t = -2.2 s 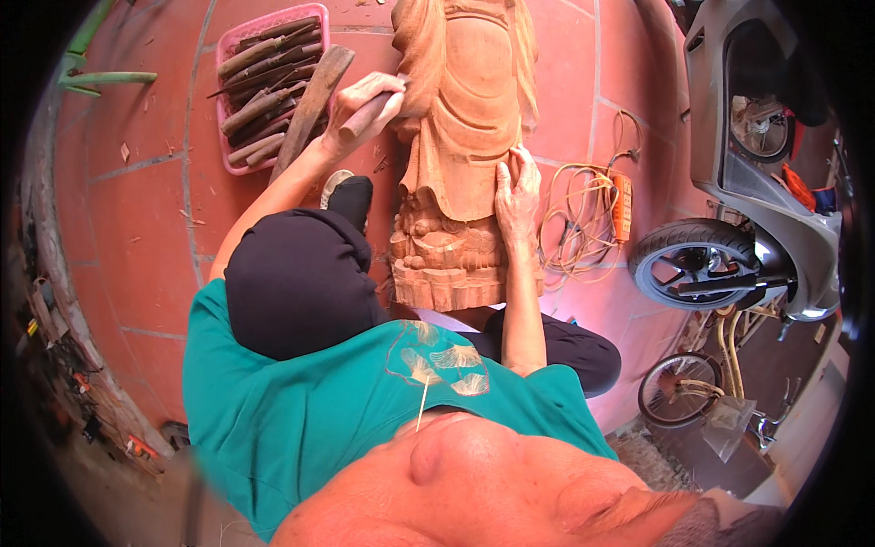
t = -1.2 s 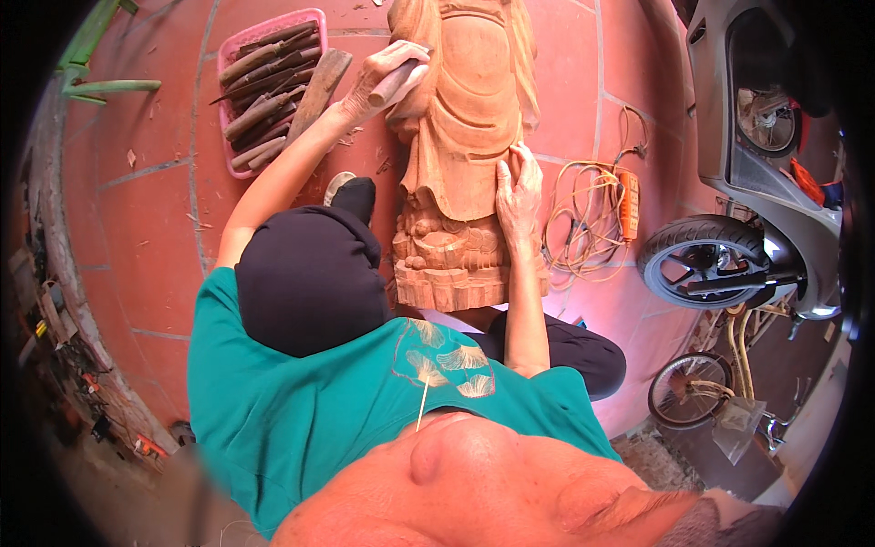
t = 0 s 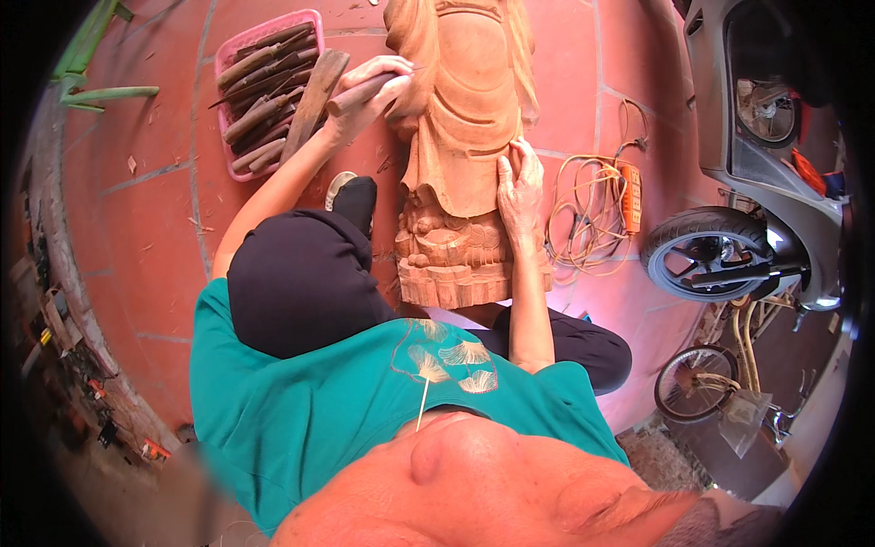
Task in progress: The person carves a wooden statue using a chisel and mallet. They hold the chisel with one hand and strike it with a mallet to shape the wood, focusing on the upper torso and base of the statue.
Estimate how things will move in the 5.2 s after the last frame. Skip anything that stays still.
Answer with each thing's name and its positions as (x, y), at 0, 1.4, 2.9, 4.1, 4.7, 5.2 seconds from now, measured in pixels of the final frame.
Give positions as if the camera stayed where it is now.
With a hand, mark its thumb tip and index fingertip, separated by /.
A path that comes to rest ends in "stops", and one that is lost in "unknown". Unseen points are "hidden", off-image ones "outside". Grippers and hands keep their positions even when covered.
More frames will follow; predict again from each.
wooden-handled chisel: (369, 90) (352, 120) (407, 116) (403, 119) (394, 139) (398, 139)
left hand: (403, 80)/(405, 74) (380, 112)/(381, 110) (424, 99)/(429, 92) (426, 103)/(427, 94) (420, 117)/(421, 108) (419, 121)/(420, 115)

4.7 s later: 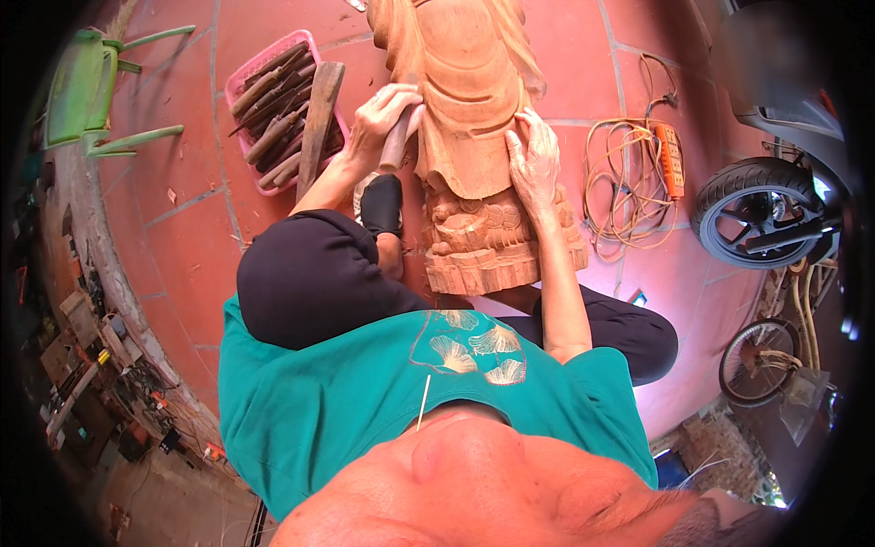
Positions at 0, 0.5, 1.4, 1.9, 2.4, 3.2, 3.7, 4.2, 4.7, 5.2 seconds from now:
wooden-handled chisel: (398, 134) (403, 133) (406, 121) (407, 118) (387, 149) (403, 142) (406, 144) (407, 154) (373, 126) (377, 135)
left hand: (420, 108)/(417, 98) (421, 112)/(419, 106) (420, 103)/(422, 95) (420, 103)/(422, 96) (401, 125)/(403, 121) (419, 128)/(419, 117) (418, 133)/(421, 120) (418, 134)/(420, 127) (393, 108)/(400, 102) (402, 119)/(411, 115)

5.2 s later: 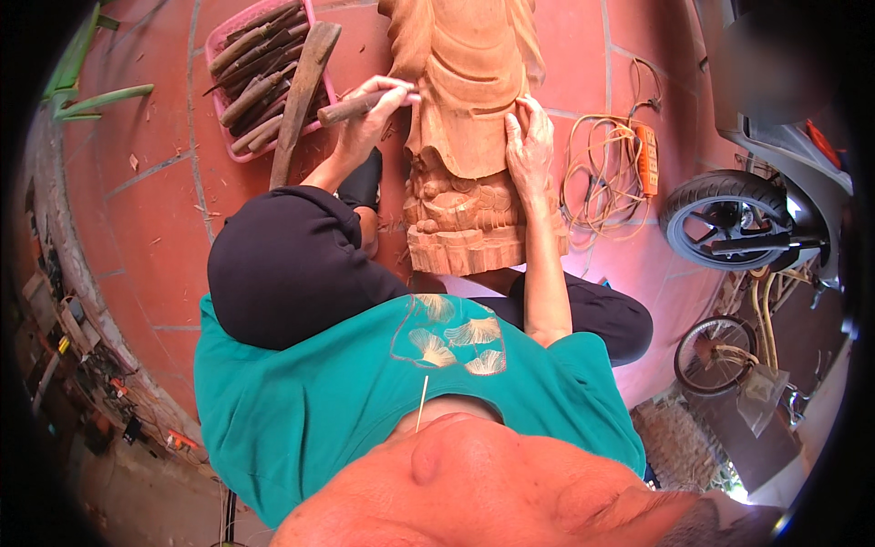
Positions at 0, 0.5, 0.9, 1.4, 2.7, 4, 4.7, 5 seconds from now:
wooden-handled chisel: (369, 103) (366, 102) (368, 75) (364, 83) (399, 98) (383, 97) (359, 79) (369, 79)
left hand: (398, 88)/(407, 86) (397, 85)/(403, 86) (392, 57)/(396, 61) (391, 67)/(394, 72) (425, 87)/(416, 85) (422, 84)/(415, 84) (397, 74)/(398, 81) (400, 71)/(403, 75)

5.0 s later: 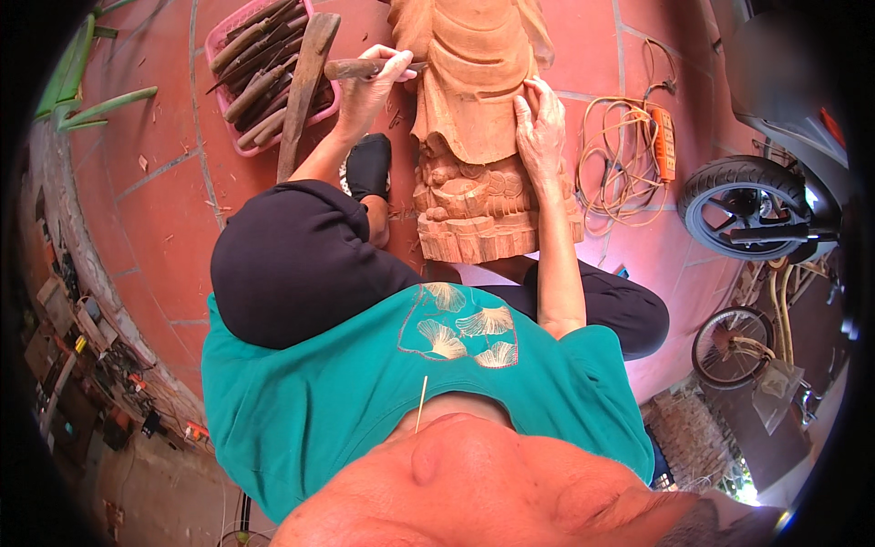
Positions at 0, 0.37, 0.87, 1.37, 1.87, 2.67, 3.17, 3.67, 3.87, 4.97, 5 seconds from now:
wooden-handled chisel: (372, 67) (372, 92) (358, 89) (410, 111) (384, 101) (355, 77) (384, 89) (382, 85) (390, 117) (380, 118) (377, 124)
left hand: (403, 57)/(406, 61) (403, 83)/(407, 92) (391, 76)/(392, 84) (423, 91)/(420, 82) (410, 86)/(404, 87) (385, 67)/(391, 75) (413, 80)/(411, 82) (410, 82)/(407, 87) (414, 107)/(409, 109) (406, 107)/(407, 106) (405, 112)/(407, 112)

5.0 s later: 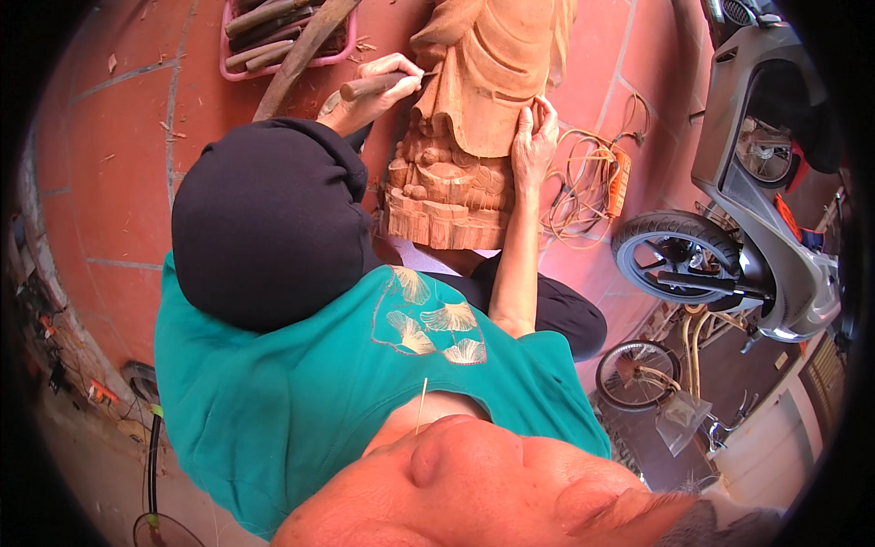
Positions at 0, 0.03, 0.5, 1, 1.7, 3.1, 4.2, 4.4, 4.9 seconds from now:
wooden-handled chisel: (386, 83) (380, 89) (390, 84) (395, 81) (381, 103) outside outside outside outside
left hand: (416, 81)/(416, 81) (413, 86)/(413, 86) (418, 81)/(417, 78) (425, 80)/(424, 75) (415, 108)/(410, 106) outside outside outside outside
right hand: (525, 108)/(538, 97) (525, 109)/(538, 98) (525, 111)/(538, 100) (526, 110)/(538, 98) (523, 109)/(537, 99) (586, 47)/(549, 50) (543, 32)/(529, 31) (533, 18)/(523, 21) (536, 23)/(516, 24)

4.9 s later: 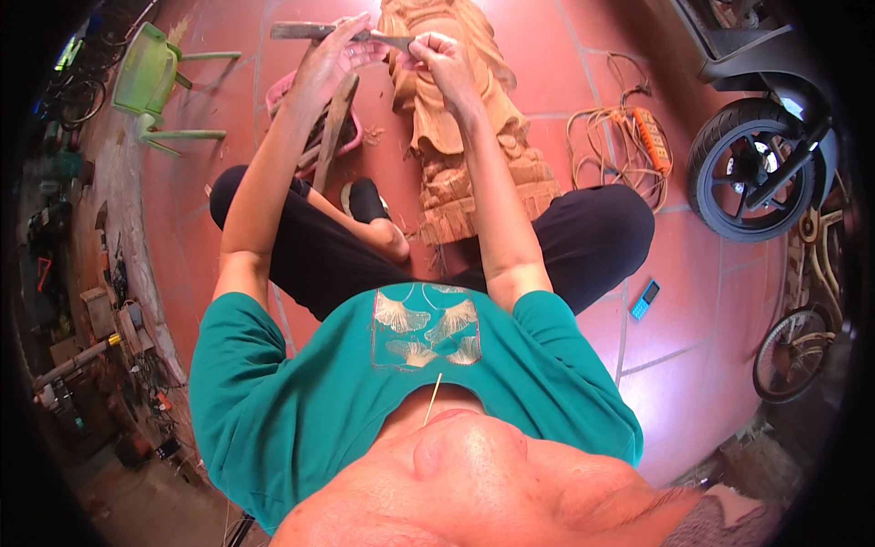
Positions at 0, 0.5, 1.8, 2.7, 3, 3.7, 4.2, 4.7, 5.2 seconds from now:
wooden-handled chisel: (342, 33) (370, 80) (386, 97) (392, 105) (406, 119) (393, 93) (405, 99) (396, 95) (404, 105)
left hand: (353, 18)/(370, 27) (398, 78)/(396, 84) (408, 103)/(405, 104) (413, 106)/(410, 106) (425, 125)/(422, 124) (414, 105)/(413, 105) (421, 114)/(418, 115) (413, 110)/(411, 111) (423, 119)/(421, 119)
right hand: (410, 43)/(401, 52) (469, 72)/(473, 61) (472, 81)/(476, 72) stops

